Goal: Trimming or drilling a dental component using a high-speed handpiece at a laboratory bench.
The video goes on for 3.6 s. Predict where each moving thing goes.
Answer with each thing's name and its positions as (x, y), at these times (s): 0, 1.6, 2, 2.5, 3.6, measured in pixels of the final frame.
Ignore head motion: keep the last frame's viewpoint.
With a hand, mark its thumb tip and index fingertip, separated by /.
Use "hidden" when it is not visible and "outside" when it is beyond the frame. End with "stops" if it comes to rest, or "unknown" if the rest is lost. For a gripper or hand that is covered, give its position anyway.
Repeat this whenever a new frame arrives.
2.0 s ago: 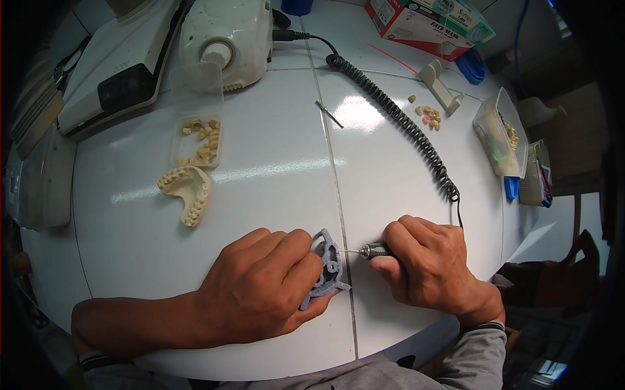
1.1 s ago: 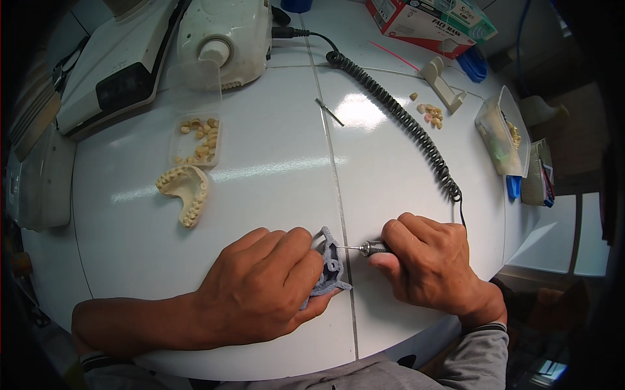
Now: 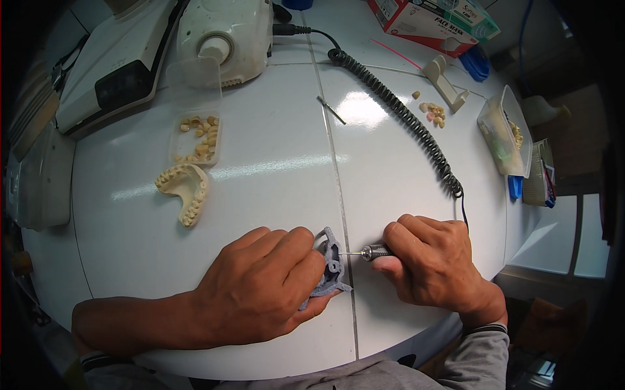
gray-blue dental model: (330, 266) (325, 263) (316, 250) (309, 251) (308, 252)
dental handpiece with coiled cord: (388, 252) (400, 240) (416, 196) (400, 185) (376, 201)
left hand: (316, 298)/(299, 279) (316, 294)/(298, 275) (309, 279)/(296, 259) (298, 276)/(290, 257) (293, 279)/(291, 253)
right hand: (364, 262)/(399, 252) (374, 248)/(404, 238) (382, 204)/(413, 193) (361, 205)/(399, 188) (348, 212)/(385, 203)

